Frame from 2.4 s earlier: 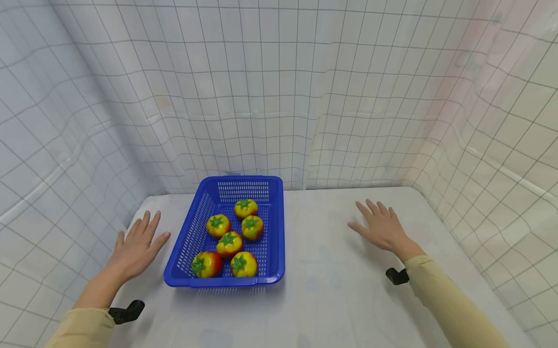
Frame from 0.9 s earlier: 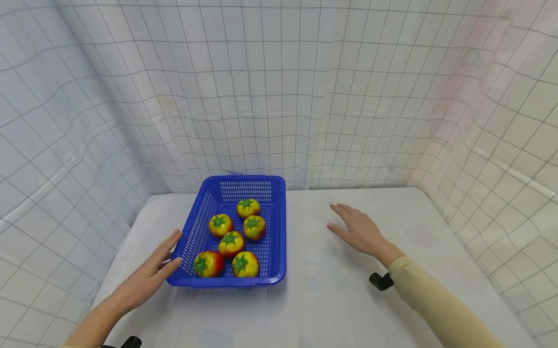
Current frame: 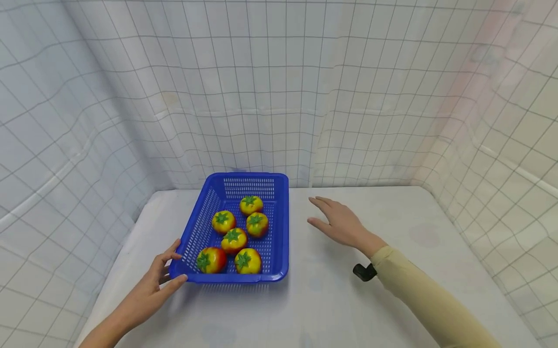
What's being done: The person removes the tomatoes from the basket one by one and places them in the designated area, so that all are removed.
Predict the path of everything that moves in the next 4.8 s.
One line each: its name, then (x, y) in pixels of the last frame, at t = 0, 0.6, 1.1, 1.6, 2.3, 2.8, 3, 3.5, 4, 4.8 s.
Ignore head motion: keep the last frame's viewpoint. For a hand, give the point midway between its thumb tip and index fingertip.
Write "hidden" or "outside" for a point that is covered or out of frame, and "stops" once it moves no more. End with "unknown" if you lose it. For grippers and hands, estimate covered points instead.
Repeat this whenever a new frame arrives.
right hand: (300, 208) (273, 204) (249, 210) (242, 210) (247, 215) (249, 218) (249, 221) (248, 223) (247, 226) (245, 220)

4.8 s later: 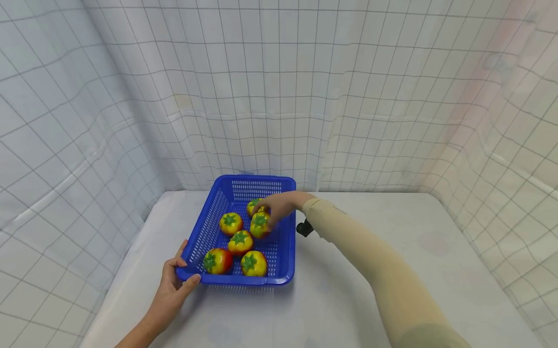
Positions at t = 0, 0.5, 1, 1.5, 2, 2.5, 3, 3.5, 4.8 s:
yellow-red tomato with green stem: (261, 225) (267, 206) (291, 196) (317, 195) (333, 202) (339, 214) (340, 221) (339, 224) (335, 227)
right hand: (251, 222) (258, 204) (282, 193) (309, 192) (326, 201) (332, 211) (333, 218) (332, 221) (328, 224)

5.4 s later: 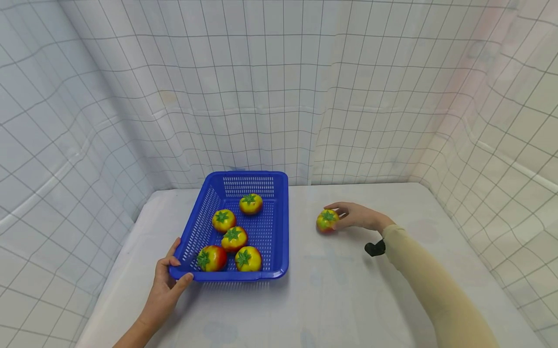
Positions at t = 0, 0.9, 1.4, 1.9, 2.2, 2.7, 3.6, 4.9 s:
right hand: (320, 218) (320, 218) (326, 216) (331, 211) (332, 207) (330, 201) (302, 198) (245, 190)

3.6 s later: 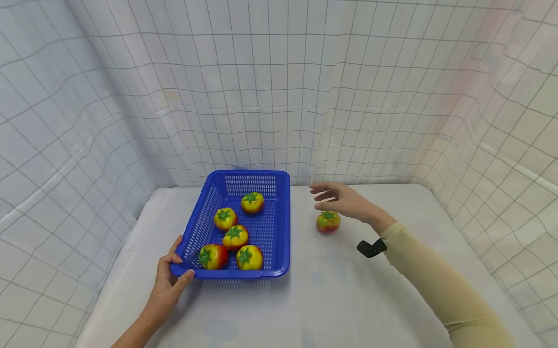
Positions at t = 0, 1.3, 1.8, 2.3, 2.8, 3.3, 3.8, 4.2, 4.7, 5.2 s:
right hand: (303, 197) (247, 189) (238, 189) (242, 193) (246, 196) (245, 199) (243, 201) (242, 202) (241, 203) (241, 197)

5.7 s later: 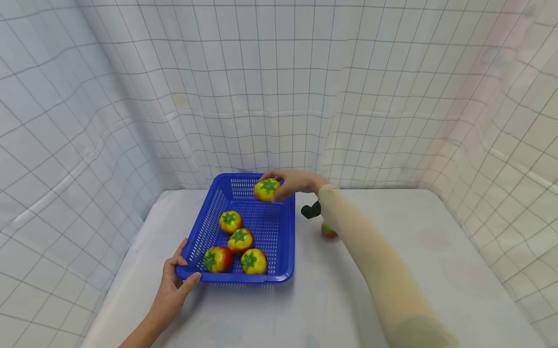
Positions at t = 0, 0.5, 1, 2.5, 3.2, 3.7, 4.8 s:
yellow-red tomato with green stem: (268, 190) (285, 190) (305, 193) (348, 204) (361, 212) (366, 218) (366, 227)
right hand: (258, 192) (276, 191) (296, 193) (339, 204) (353, 213) (359, 219) (358, 227)

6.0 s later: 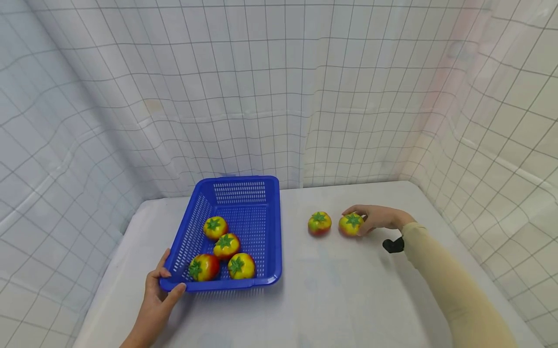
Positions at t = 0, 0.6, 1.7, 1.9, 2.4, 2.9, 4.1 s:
right hand: (343, 225) (342, 223) (344, 223) (344, 222) (349, 210) (342, 194) (282, 197)

